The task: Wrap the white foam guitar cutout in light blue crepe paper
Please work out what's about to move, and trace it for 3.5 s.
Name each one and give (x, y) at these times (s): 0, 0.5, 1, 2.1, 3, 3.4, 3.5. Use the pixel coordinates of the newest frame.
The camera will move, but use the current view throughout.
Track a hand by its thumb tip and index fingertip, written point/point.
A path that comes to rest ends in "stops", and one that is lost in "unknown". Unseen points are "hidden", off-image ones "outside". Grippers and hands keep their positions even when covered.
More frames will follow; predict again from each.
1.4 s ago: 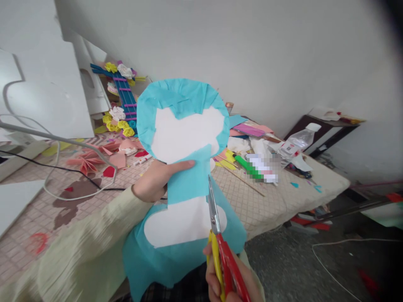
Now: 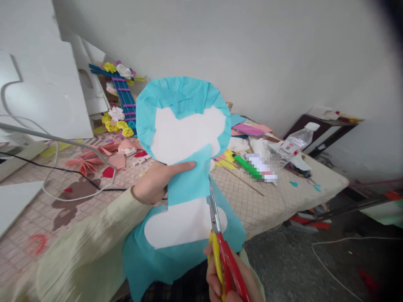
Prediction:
right hand: (220, 244)/(204, 254) (221, 240)/(205, 254) (222, 238)/(205, 252) (229, 256)/(205, 253) unknown

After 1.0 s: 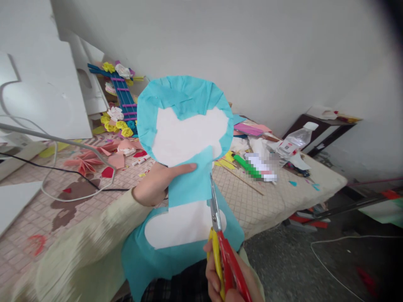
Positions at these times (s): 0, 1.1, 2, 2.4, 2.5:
right hand: (221, 237)/(204, 251) (227, 255)/(204, 253) unknown

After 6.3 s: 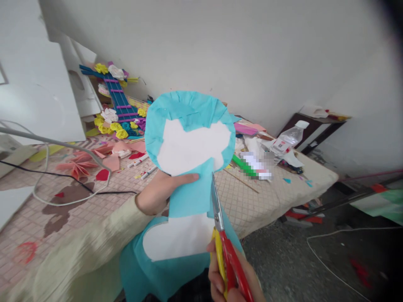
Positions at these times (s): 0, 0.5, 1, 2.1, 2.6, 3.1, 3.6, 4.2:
white foam guitar cutout with light blue crepe paper: (190, 200) (189, 197) (176, 181) (183, 191) (184, 193) (186, 196) (187, 200) (183, 190)
scissors with red and yellow handles: (221, 231) (221, 230) (242, 195) (246, 193) (246, 193) (246, 193) (246, 193) (234, 189)
left hand: (201, 173)/(191, 150) (201, 172)/(189, 150) (184, 155)/(179, 146) (193, 164)/(182, 143) (195, 163)/(184, 145) (197, 164)/(184, 146) (200, 169)/(186, 147) (194, 162)/(183, 147)

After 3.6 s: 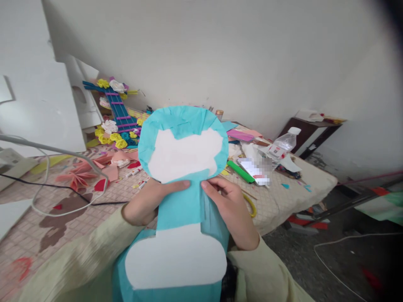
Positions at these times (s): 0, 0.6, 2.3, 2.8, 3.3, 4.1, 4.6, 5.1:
white foam guitar cutout with light blue crepe paper: (180, 209) (177, 199) (174, 197) (174, 199) (175, 208) (188, 216) stops
scissors with red and yellow handles: (248, 204) (231, 196) (226, 231) (229, 233) (230, 234) (228, 225) (225, 220) (223, 220)
left hand: (192, 178)/(180, 156) (186, 171)/(178, 156) (186, 174)/(172, 153) (183, 173)/(172, 155) (189, 177)/(179, 157) (198, 185)/(183, 163) stops
right hand: (202, 183)/(201, 190) (234, 203)/(235, 198) (236, 251)/(225, 257) unknown

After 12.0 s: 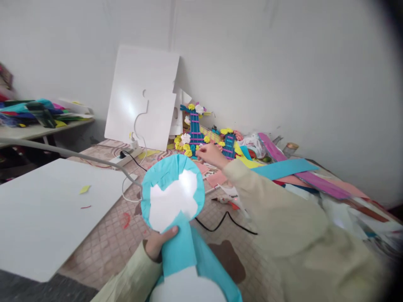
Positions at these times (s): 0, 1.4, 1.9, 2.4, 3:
white foam guitar cutout with light blue crepe paper: (179, 248) (223, 225) (222, 230) stops
left hand: (181, 225)/(175, 208) (225, 206)/(221, 198) (224, 212)/(224, 206) (228, 215)/(225, 205) (224, 215)/(223, 212)
right hand: (195, 151)/(196, 154) (235, 209)/(235, 213) (235, 214)/(233, 215) (236, 215)/(234, 213) (237, 218)/(234, 217)

